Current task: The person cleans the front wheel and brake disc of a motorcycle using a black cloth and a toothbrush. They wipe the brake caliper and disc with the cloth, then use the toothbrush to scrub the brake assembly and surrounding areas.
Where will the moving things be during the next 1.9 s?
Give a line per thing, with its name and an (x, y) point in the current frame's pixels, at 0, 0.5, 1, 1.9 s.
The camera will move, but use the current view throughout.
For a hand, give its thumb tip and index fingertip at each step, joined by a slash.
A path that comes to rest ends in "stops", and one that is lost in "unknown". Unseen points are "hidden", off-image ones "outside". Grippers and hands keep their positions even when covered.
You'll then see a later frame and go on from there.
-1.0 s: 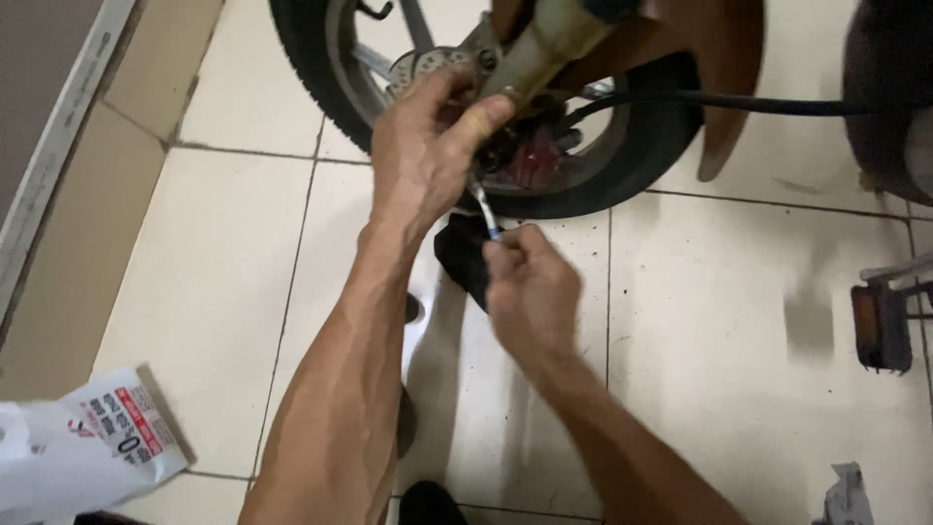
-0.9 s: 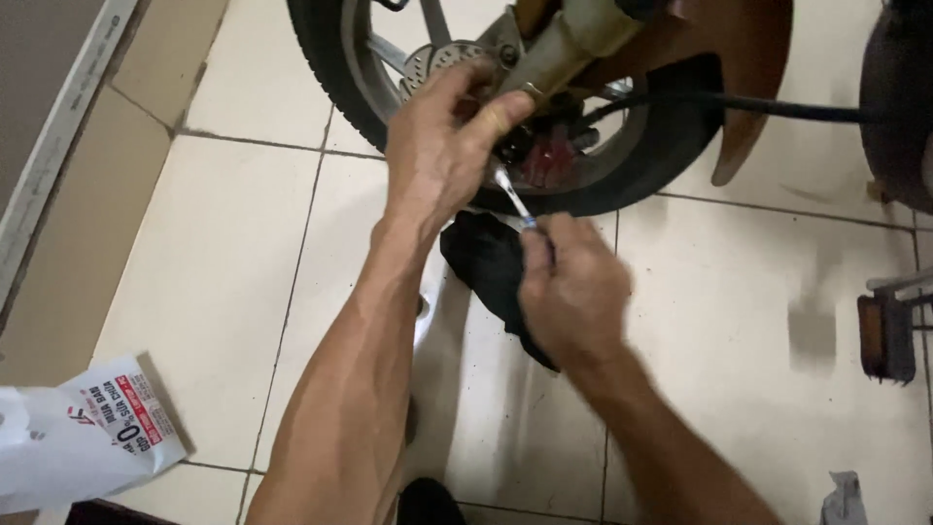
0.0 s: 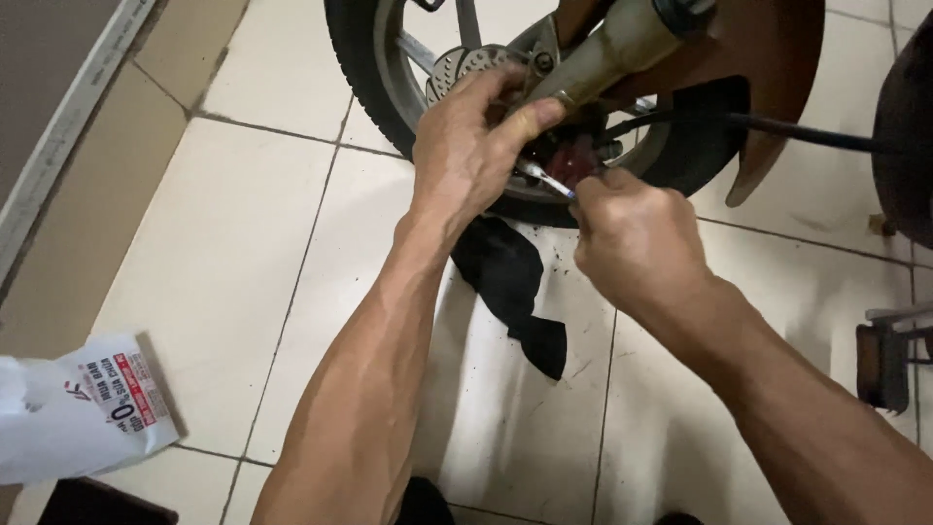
white and blue toothbrush: (569, 194) (552, 222) (544, 223) (537, 236)
right hand: (595, 212)/(599, 211) (548, 231)/(559, 248) (535, 228)/(545, 244) (535, 245)/(545, 263)

